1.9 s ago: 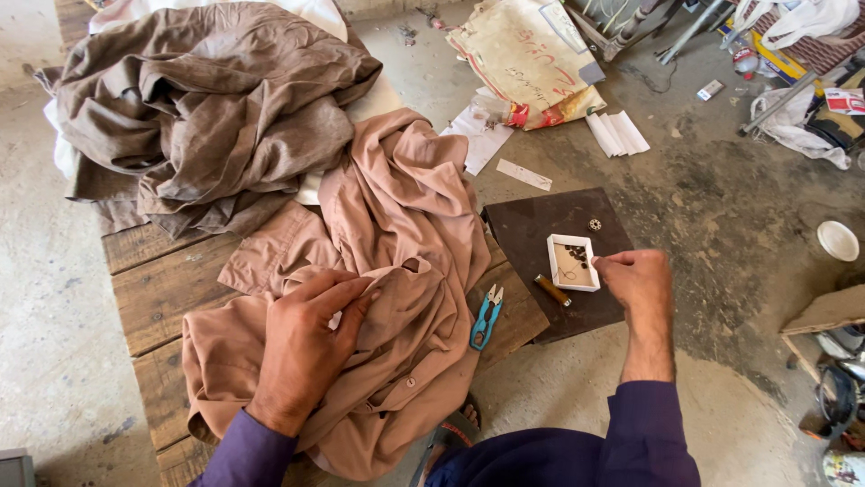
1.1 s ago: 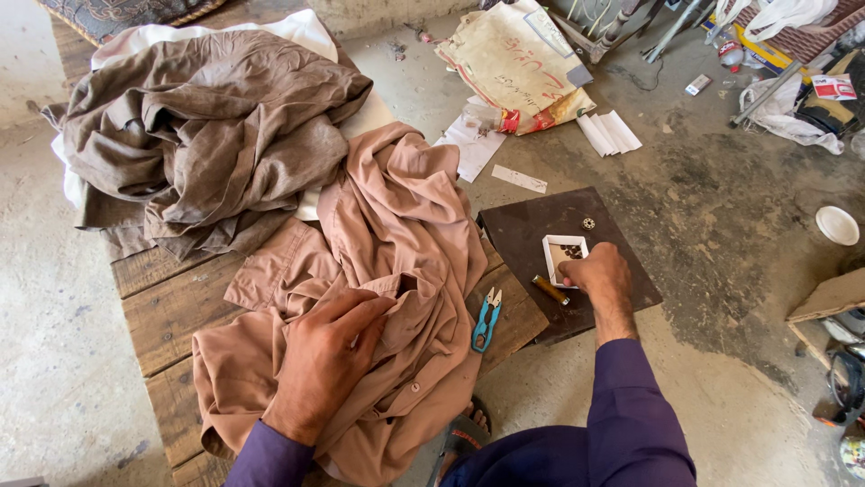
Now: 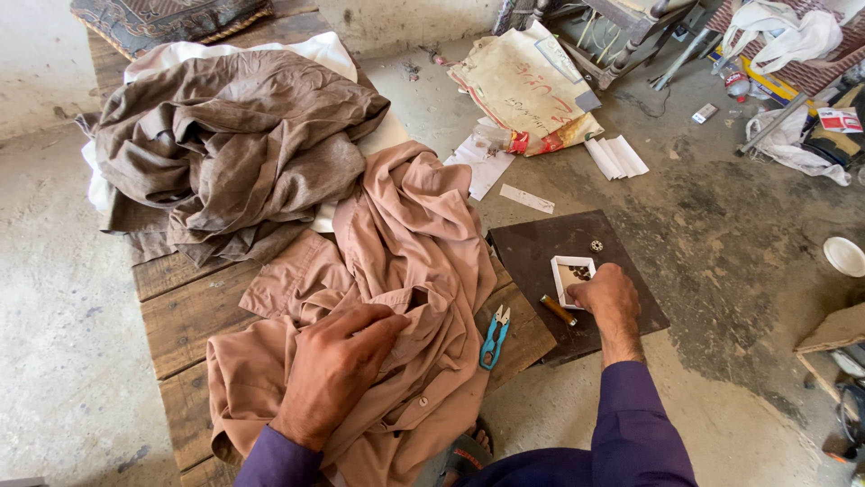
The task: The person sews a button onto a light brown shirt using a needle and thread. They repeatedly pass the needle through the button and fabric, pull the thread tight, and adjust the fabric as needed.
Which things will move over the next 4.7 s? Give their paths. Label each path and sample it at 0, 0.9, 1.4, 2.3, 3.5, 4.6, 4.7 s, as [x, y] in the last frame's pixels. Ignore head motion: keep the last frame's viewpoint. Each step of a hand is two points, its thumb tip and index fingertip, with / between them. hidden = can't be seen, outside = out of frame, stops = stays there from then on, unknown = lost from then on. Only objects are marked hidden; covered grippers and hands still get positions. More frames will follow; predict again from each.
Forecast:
light brown shirt: [395, 311] [390, 313] [388, 308] [385, 310] [379, 312] stops
left hand: [391, 337]/[402, 319] [397, 364]/[409, 340] [405, 344]/[403, 322] [388, 329]/[394, 318] [387, 324]/[398, 318] [394, 335]/[403, 334] [394, 337]/[404, 334]
right hand: [570, 294]/[590, 287] [573, 285]/[595, 281] [588, 250]/[585, 255] [425, 327]/[415, 324] [427, 341]/[406, 333] [413, 347]/[403, 335] [412, 347]/[404, 337]

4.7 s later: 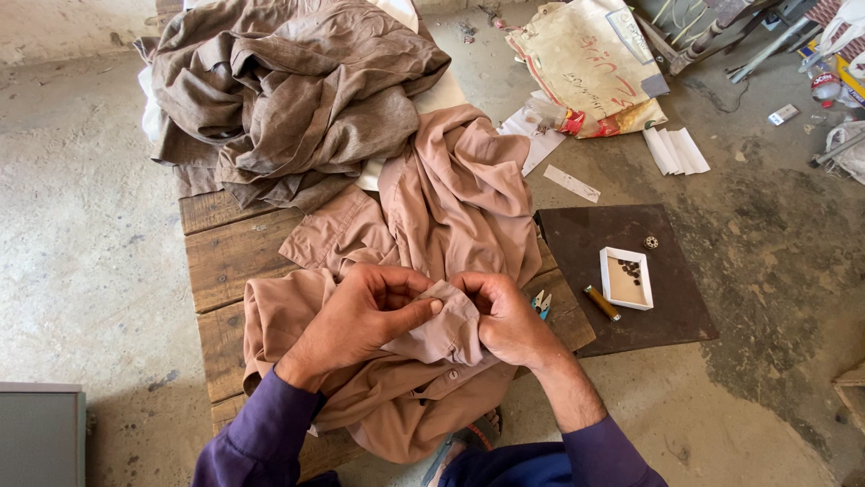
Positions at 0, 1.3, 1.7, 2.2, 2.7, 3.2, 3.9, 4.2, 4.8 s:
left hand: [434, 309]/[443, 308] [431, 301]/[441, 294] [429, 301]/[441, 294] [427, 300]/[439, 291] [430, 302]/[439, 295] [430, 304]/[440, 294] [431, 296]/[438, 277] [431, 293]/[435, 284] [422, 286]/[427, 258]
right hand: [446, 322]/[440, 310] [441, 315]/[435, 300] [442, 315]/[434, 299] [443, 314]/[435, 301] [444, 313]/[437, 304] [445, 315]/[436, 301] [446, 309]/[426, 292] [439, 297]/[428, 292] [430, 303]/[428, 295]

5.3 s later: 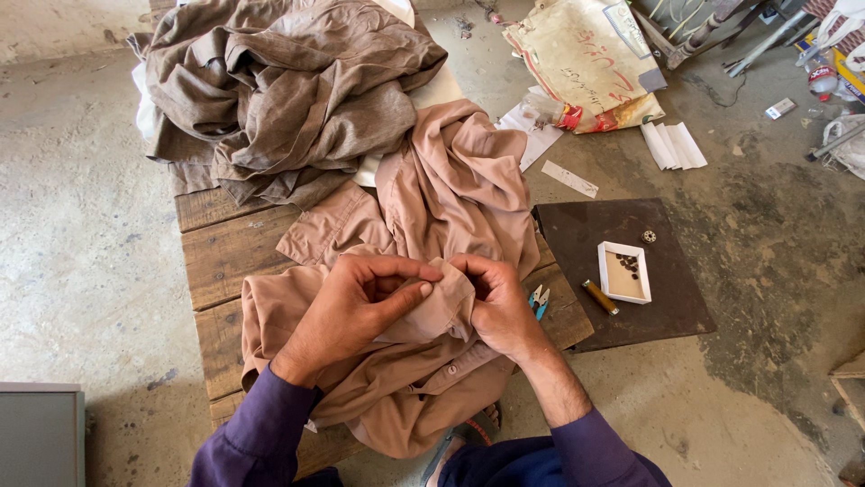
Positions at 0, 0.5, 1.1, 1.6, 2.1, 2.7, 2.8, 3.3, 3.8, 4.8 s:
sewing needle with thread: hidden hidden [453, 256] [441, 261] [441, 264] [445, 265] [446, 266] [447, 269] [449, 268] [494, 250]
small pale button: hidden hidden hidden [401, 259] [433, 265] [440, 271] [441, 273] [442, 275] [452, 277] [434, 276]
left hand: [425, 293]/[440, 276] [421, 285]/[430, 267] [423, 282]/[434, 267] [404, 262]/[408, 248] [429, 281]/[434, 254] [435, 286]/[440, 260] [434, 286]/[439, 263] [439, 289]/[441, 267] [449, 307]/[442, 258] [432, 285]/[432, 236]
right hand: [440, 293]/[431, 275] [438, 291]/[437, 274] [444, 278]/[452, 254] [451, 289]/[445, 267] [455, 285]/[455, 268] [453, 285]/[452, 272] [454, 284]/[453, 273] [454, 288]/[454, 275] [450, 292]/[458, 272] [495, 243]/[502, 236]

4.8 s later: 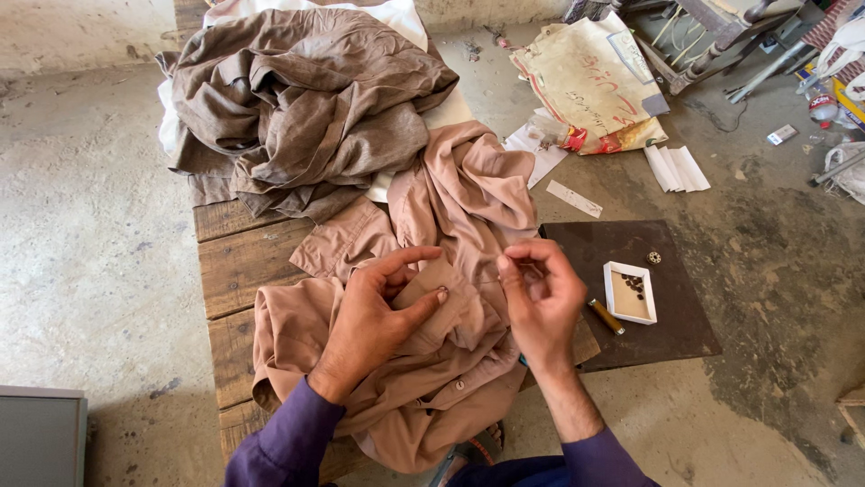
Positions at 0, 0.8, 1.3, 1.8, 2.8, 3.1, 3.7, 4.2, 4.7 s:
sewing needle with thread: [503, 266] [438, 287] [442, 296] [545, 250] [498, 274] [485, 281] [497, 274] [503, 271] [482, 278]
small pale button: [445, 289] [435, 287] [418, 282] [415, 282] [384, 257] [405, 269] [400, 269] [397, 268] [409, 272]
left hand: [443, 298]/[443, 251] [426, 293]/[416, 268] [411, 286]/[406, 269] [411, 285]/[404, 269] [381, 260]/[362, 233] [401, 277]/[387, 238] [397, 273]/[387, 245] [395, 272]/[391, 264] [403, 279]/[405, 266]
right hand: [503, 259]/[510, 253] [445, 296]/[456, 294] [444, 313]/[459, 313] [566, 253]/[577, 248] [463, 328]/[460, 333] [503, 275]/[497, 268] [512, 268]/[508, 262] [510, 262]/[506, 263] [491, 273]/[489, 265]

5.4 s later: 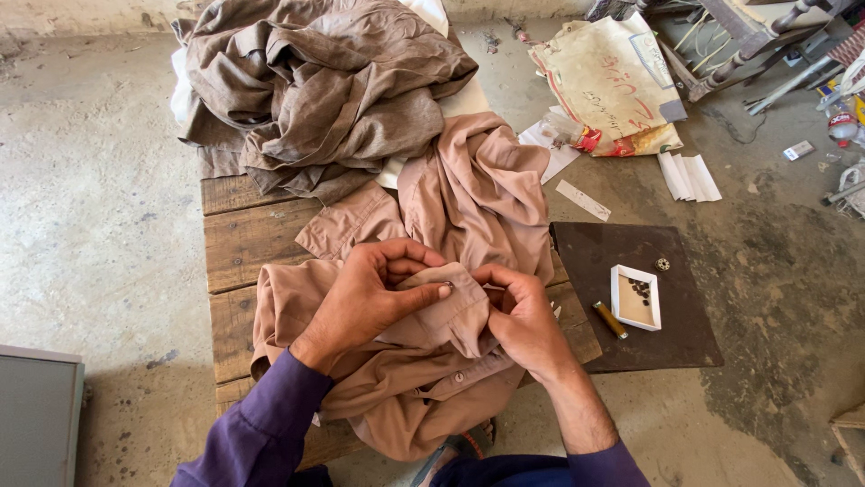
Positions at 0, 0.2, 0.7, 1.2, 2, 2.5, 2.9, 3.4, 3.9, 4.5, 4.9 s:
sewing needle with thread: [492, 287] [491, 286] [463, 277] [459, 283] [470, 283] [498, 292] [531, 277] [516, 295] [487, 308] [483, 303] [479, 294]
left hand: [444, 293]/[445, 268] [442, 290]/[446, 267] [443, 288]/[437, 257] [450, 295]/[449, 285] [442, 299]/[450, 284] [442, 330]/[445, 320] [448, 356]/[458, 331] [461, 356]/[467, 343] [457, 361]/[467, 343] [455, 354]/[468, 337] [459, 341]/[466, 309]
right hand: [469, 306]/[457, 287] [471, 301]/[461, 285] [471, 287]/[468, 276] [470, 289]/[466, 280] [484, 287]/[478, 279] [508, 296]/[510, 283] [550, 306]/[530, 277] [517, 299]/[514, 283] [499, 303]/[501, 289] [497, 304]/[500, 291] [495, 286]/[490, 280]

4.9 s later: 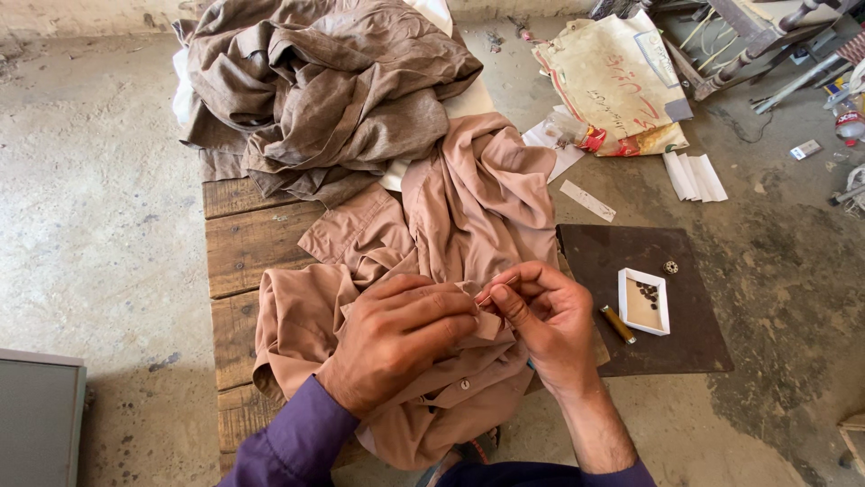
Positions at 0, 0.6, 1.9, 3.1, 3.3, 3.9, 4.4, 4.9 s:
sewing needle with thread: [482, 300] hidden hidden hidden hidden [454, 289] [449, 286] [484, 286]
left hand: [462, 349]/[469, 318] [451, 286]/[449, 273] [452, 308]/[458, 293] [450, 303]/[451, 291] [438, 317]/[444, 302] [428, 331]/[432, 321] [430, 334]/[436, 324] [434, 300]/[444, 285]
right hand: [498, 292]/[493, 285] [475, 301]/[465, 294] [456, 318]/[453, 302] [452, 313]/[443, 295] [452, 323]/[436, 311] [460, 293]/[460, 282] [453, 289]/[456, 281] [505, 273]/[505, 274]

